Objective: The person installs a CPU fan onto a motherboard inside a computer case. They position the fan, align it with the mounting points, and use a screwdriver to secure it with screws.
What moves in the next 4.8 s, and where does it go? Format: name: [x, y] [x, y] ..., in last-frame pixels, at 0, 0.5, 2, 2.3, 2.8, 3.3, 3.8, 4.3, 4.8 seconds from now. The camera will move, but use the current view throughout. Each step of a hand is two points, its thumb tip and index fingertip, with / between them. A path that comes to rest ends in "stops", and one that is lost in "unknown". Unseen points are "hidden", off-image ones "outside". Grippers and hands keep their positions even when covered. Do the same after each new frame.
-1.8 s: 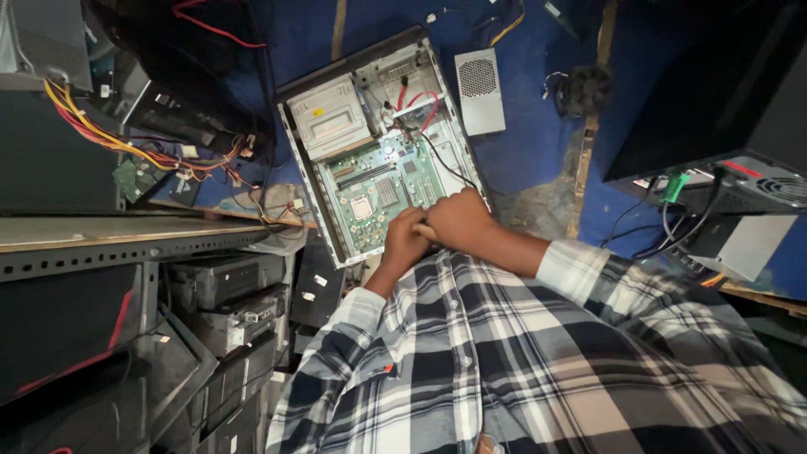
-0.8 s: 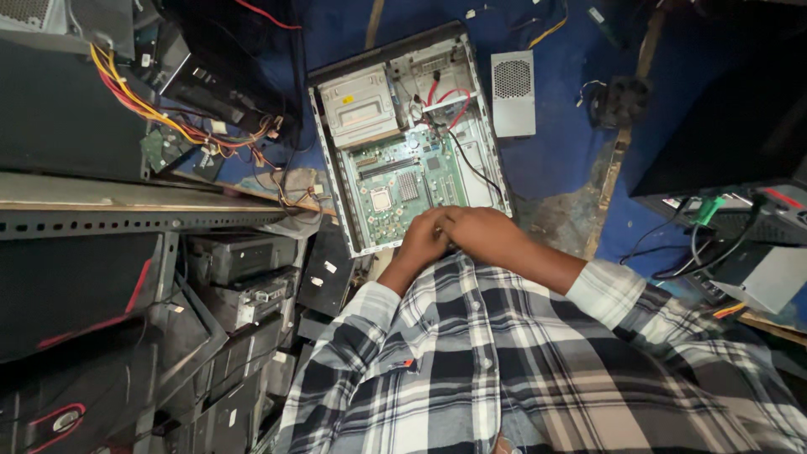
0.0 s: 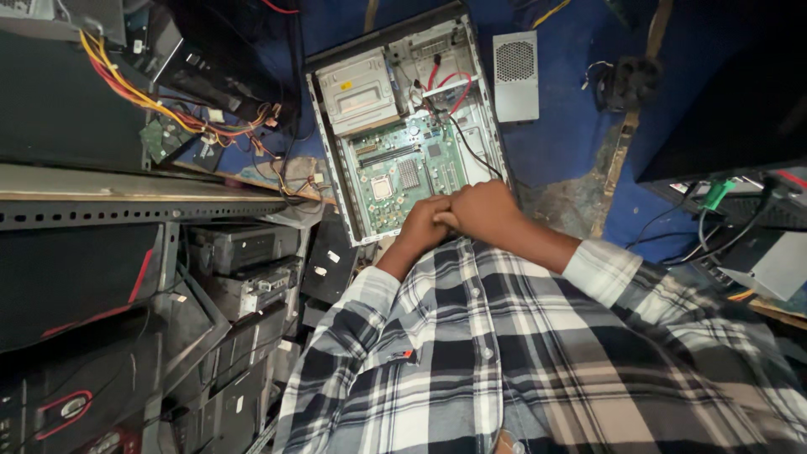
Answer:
green-handled screwdriver: hidden hidden outside outside outside [558, 173] [511, 199] [513, 182] [539, 177]
left hand: [451, 221]/[456, 211] [454, 211]/[458, 195] [410, 192]/[405, 186] [407, 189]/[402, 183] [415, 180]/[412, 172] [488, 180]/[493, 175] [491, 204]/[501, 195] [471, 190]/[474, 184] [446, 199]/[444, 188]
right hand: [442, 221]/[463, 209] [459, 209]/[454, 198] outside outside outside [543, 169]/[542, 157] [502, 198]/[499, 187] [511, 195]/[514, 183] [535, 192]/[537, 181]

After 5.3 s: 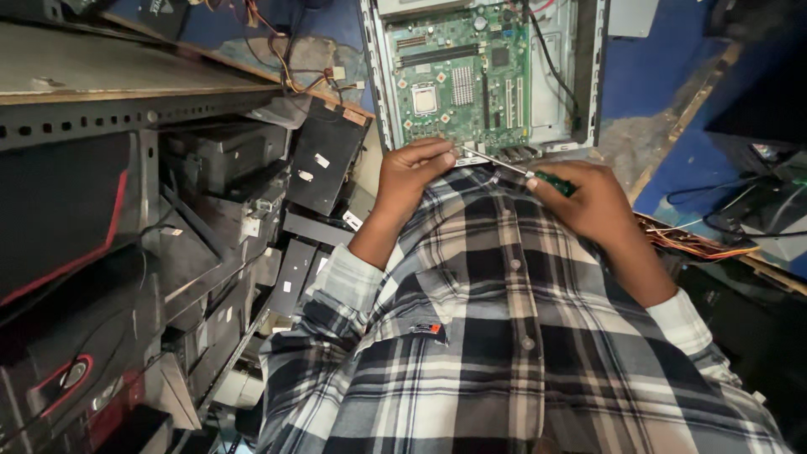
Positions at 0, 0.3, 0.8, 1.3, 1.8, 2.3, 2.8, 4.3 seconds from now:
green-handled screwdriver: [520, 172] [515, 168] [513, 162] [497, 154] [488, 158] [489, 149] [489, 145] [540, 147]
left hand: [449, 160]/[451, 145] [453, 154]/[452, 139] [451, 146]/[451, 135] [437, 143]/[434, 130] [427, 145]/[423, 132] [424, 118]/[425, 105] [426, 115]/[434, 101] [385, 130]/[378, 116]
right hand: [531, 186]/[533, 171] [526, 181]/[528, 164] [528, 172]/[528, 162] [517, 161]/[513, 162] [502, 169]/[503, 162] [501, 173]/[503, 152] [502, 170]/[503, 147] [551, 168]/[556, 148]

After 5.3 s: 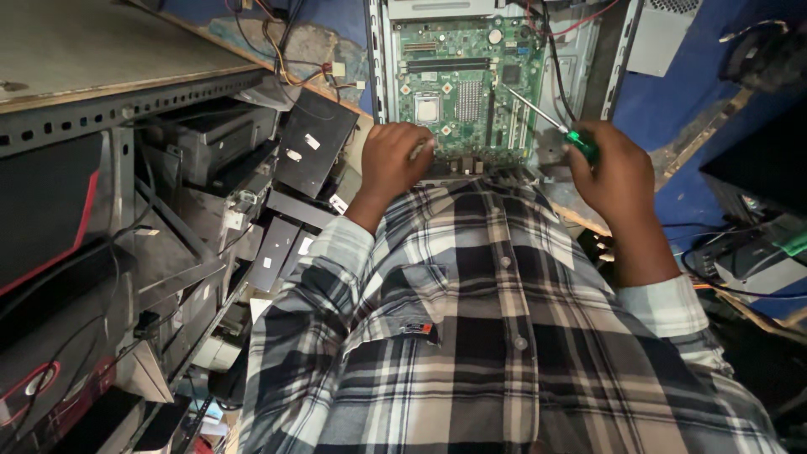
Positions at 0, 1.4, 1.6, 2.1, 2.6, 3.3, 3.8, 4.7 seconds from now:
green-handled screwdriver: [559, 127] [562, 123] [563, 124] [552, 122] [534, 118] [551, 120] [555, 99] [555, 75]
left hand: [432, 144]/[427, 139] [429, 131]/[423, 134] [430, 132]/[424, 134] [431, 139]/[431, 136] [396, 124]/[390, 105] [398, 117]/[391, 97] [404, 115]/[396, 98] [411, 114]/[404, 97]
right hand: [569, 149]/[579, 128] [569, 143]/[579, 123] [570, 145]/[580, 125] [563, 141]/[572, 122] [547, 137]/[554, 116] [560, 139]/[568, 118] [571, 117]/[574, 97] [558, 90]/[574, 84]

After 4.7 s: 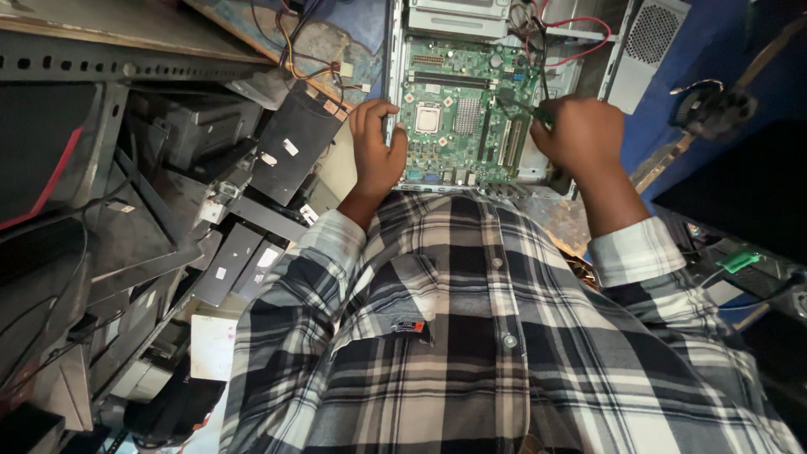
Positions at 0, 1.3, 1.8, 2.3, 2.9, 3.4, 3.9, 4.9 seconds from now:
green-handled screwdriver: [532, 111] [530, 78] hidden hidden hidden hidden hidden [549, 32]
left hand: [399, 128]/[394, 110] [406, 114]/[400, 97] [410, 103]/[405, 85] [411, 93]/[407, 72] [438, 104]/[429, 81] [439, 120]/[427, 98] [450, 116]/[441, 96] [550, 70]/[554, 30]
right hand: [535, 125]/[548, 122] [546, 88]/[554, 81] [544, 69]/[551, 63] [526, 58]/[544, 47] outside outside outside outside

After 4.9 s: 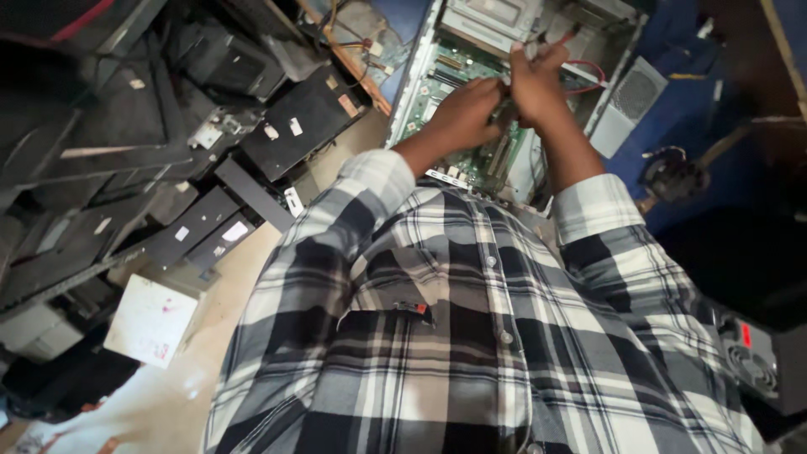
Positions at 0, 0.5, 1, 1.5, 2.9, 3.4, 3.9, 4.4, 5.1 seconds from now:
green-handled screwdriver: [507, 96] [517, 105] [520, 108] [529, 96] [417, 144] [423, 155] [485, 218] [597, 218] [717, 217]
left hand: [503, 124]/[510, 94] [520, 116]/[536, 96] [517, 116]/[527, 99] [520, 116]/[537, 84] [430, 142]/[423, 135] [431, 150]/[426, 143] [481, 214]/[490, 198] [526, 281]/[549, 289] [420, 179]/[421, 169]
right hand: [511, 30]/[543, 32] [516, 112]/[526, 101] [522, 114]/[519, 102] [526, 116]/[529, 101] outside [616, 301]/[590, 317] [576, 269]/[565, 275] [544, 237]/[528, 237] [675, 179]/[743, 211]

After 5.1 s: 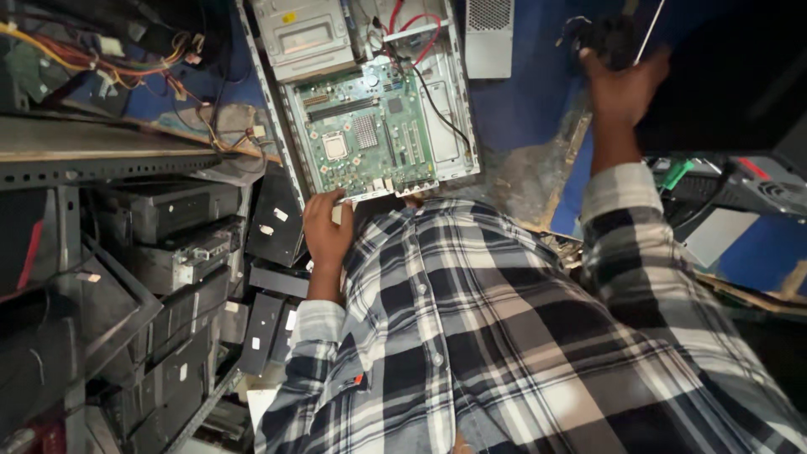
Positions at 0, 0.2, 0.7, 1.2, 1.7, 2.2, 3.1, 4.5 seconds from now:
green-handled screwdriver: [643, 48] [644, 28] [652, 35] [576, 78] [404, 144] [506, 165] [451, 147] hidden
black CPU fan: [613, 40] [609, 36] [619, 41] [551, 88] [383, 157] [295, 149] [345, 135] [342, 122]
left hand: [346, 202]/[342, 194] [349, 201]/[344, 192] [345, 196]/[341, 187] [354, 178]/[344, 165] [364, 174]/[366, 151] [277, 165]/[284, 149] [343, 152]/[323, 122] [360, 179]/[370, 171]
right hand: [581, 40]/[681, 18] [574, 35]/[633, 41] [595, 29]/[658, 26] [531, 125]/[570, 86] [403, 169]/[409, 123] [500, 159]/[510, 156] [340, 174]/[318, 104] [339, 150]/[313, 98]

